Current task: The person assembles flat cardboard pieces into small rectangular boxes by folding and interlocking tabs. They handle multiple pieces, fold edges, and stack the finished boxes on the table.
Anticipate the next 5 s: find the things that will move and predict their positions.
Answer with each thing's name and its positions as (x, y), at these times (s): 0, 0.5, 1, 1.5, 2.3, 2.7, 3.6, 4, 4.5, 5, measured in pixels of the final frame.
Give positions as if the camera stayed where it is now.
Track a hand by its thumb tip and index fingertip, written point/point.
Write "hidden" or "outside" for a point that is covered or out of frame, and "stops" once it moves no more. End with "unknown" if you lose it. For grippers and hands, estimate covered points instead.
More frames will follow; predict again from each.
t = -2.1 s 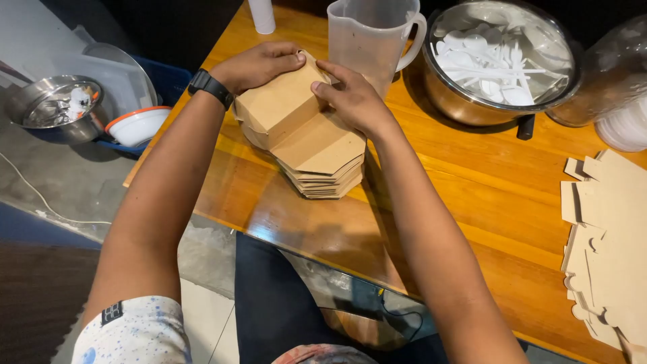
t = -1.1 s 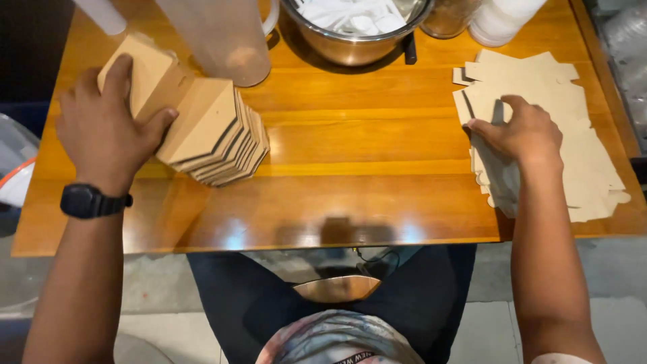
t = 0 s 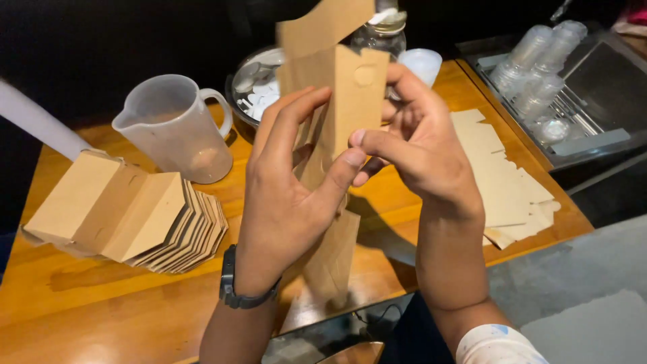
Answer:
brown cardboard box blank: (326, 147) (308, 97) (349, 103) (370, 108) (328, 98) (339, 95) (326, 93) (329, 89) (354, 79) (338, 77)
left hand: (355, 149)/(332, 93) (299, 111)/(268, 64) (269, 95)/(294, 77) (344, 159)/(338, 90) (305, 120)/(302, 118) (306, 113)/(306, 116) (298, 107)/(301, 112) (296, 107)/(294, 109) (299, 108)/(297, 110) (303, 112)/(310, 93)
right hand: (352, 134)/(356, 84) (300, 126)/(306, 97) (310, 136)/(293, 106) (358, 103)/(343, 55) (340, 93)/(383, 44) (317, 116)/(364, 58) (320, 109)/(352, 48) (331, 103)/(363, 65) (313, 117)/(331, 115) (322, 106)/(325, 109)

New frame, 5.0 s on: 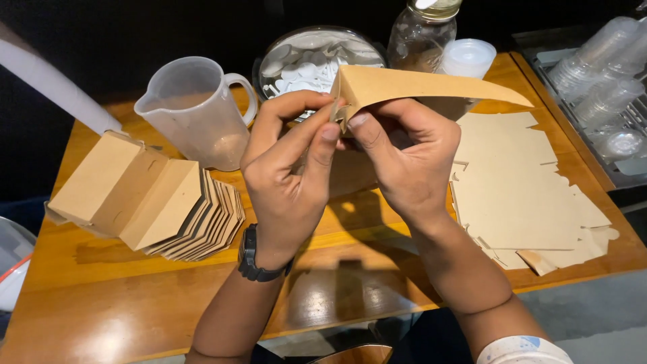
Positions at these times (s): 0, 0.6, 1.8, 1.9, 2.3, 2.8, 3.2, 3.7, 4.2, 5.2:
brown cardboard box blank: (384, 106) (377, 107) (362, 114) (373, 114) (385, 116) (328, 133) (307, 117) (308, 112) (301, 115) (282, 116)
left hand: (330, 127)/(341, 101) (346, 138)/(342, 125) (282, 107)/(281, 72) (285, 108)/(288, 77) (319, 131)/(339, 108) (321, 120)/(317, 105) (332, 126)/(333, 112) (337, 125)/(329, 124) (336, 133)/(332, 118) (309, 129)/(320, 136)
right hand: (354, 115)/(356, 117) (367, 117)/(369, 112) (469, 62)/(517, 26) (453, 51)/(470, 12) (417, 93)/(436, 93) (372, 126)/(381, 125) (358, 119)/(361, 113) (356, 121)/(356, 118) (359, 127)/(355, 125) (336, 140)/(338, 123)

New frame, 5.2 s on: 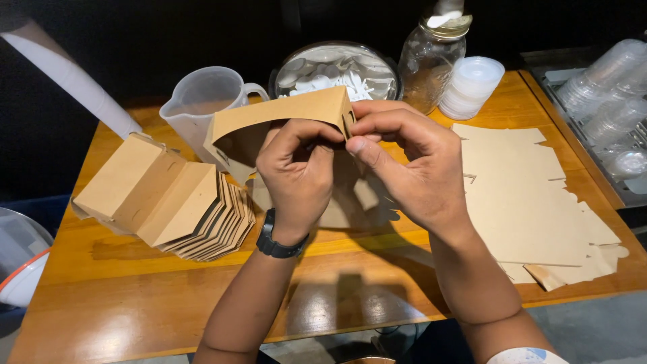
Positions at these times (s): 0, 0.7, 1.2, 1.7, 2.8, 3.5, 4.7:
brown cardboard box blank: (303, 121) (309, 119) (329, 142) (344, 125) (329, 137) (311, 122) (302, 130)
left hand: (327, 134)/(338, 141) (330, 129)/(333, 134) (316, 115)/(316, 109) (324, 133)/(330, 84) (353, 128)/(359, 133) (350, 141)/(342, 136) (348, 137)/(331, 131)
right hand: (353, 144)/(356, 130) (345, 135)/(350, 122) (386, 131)/(363, 132) (370, 142)/(363, 149) (359, 130)/(369, 115) (370, 113)/(410, 88) (364, 119)/(405, 90)

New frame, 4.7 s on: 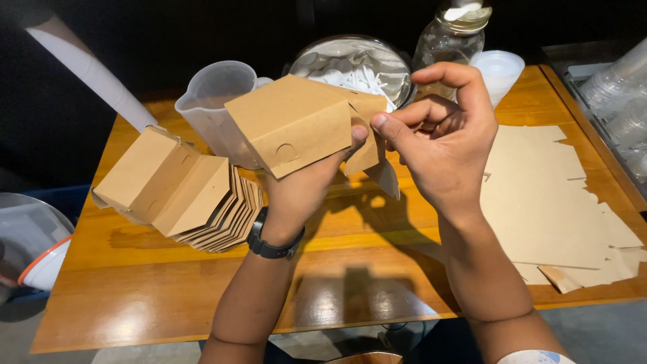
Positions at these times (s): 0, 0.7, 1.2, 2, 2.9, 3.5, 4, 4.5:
brown cardboard box blank: (313, 123) (301, 118) (288, 111) (296, 112) (294, 77) (276, 76) (279, 108) (327, 96)
left hand: (359, 132)/(342, 125) (350, 123)/(338, 133) (342, 118)/(322, 92) (343, 123)/(324, 98) (299, 103)/(278, 66) (326, 125)/(307, 98) (383, 165)/(345, 143) (349, 128)/(353, 129)
right hand: (376, 113)/(418, 83) (370, 127)/(386, 139) (366, 129)/(381, 124) (369, 123)/(379, 134) (396, 134)/(395, 124) (354, 141)/(366, 121) (373, 128)/(382, 149) (388, 142)/(396, 135)

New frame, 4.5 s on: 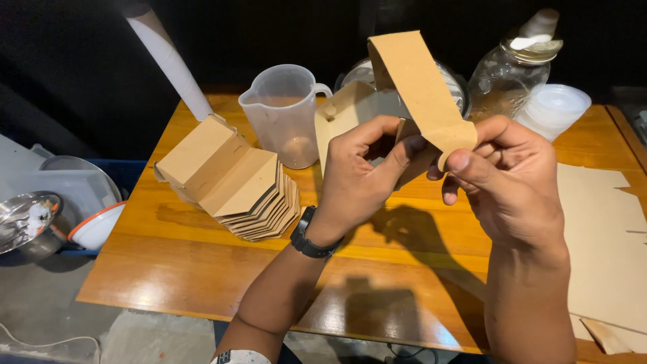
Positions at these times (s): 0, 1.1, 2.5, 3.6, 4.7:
brown cardboard box blank: (399, 106) (421, 141) (429, 138) (420, 133) (401, 135)
left hand: (417, 138)/(418, 141) (431, 144)/(427, 140) (432, 142)/(434, 129) (428, 139)/(422, 144) (390, 118)/(384, 102)
right hand: (452, 157)/(460, 153) (460, 124)/(466, 128) (458, 134)/(462, 133) (459, 124)/(455, 131) (438, 161)/(442, 120)

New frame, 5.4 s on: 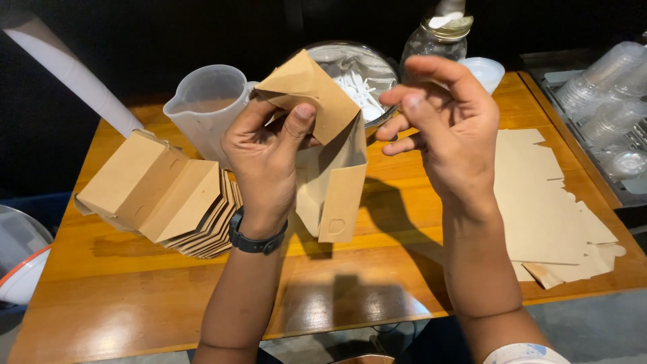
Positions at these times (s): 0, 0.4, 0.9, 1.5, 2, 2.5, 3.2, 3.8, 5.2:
brown cardboard box blank: (323, 131) (327, 117) (336, 117) (337, 120) (331, 118) (327, 121) (324, 121) (327, 126) (345, 106)
left hand: (307, 108)/(306, 100) (334, 116)/(328, 106) (348, 127)/(344, 114) (338, 118)/(331, 101) (340, 122)/(335, 115) (334, 121)/(326, 108) (340, 127)/(333, 118) (339, 129)/(328, 116) (373, 168)/(380, 157)
right hand: (404, 96)/(409, 64) (367, 129)/(377, 132) (365, 123)/(384, 135) (365, 120)/(381, 122) (362, 118)/(378, 124) (363, 122)/(373, 125) (355, 125)/(368, 125) (359, 130)/(374, 128) (424, 92)/(387, 58)

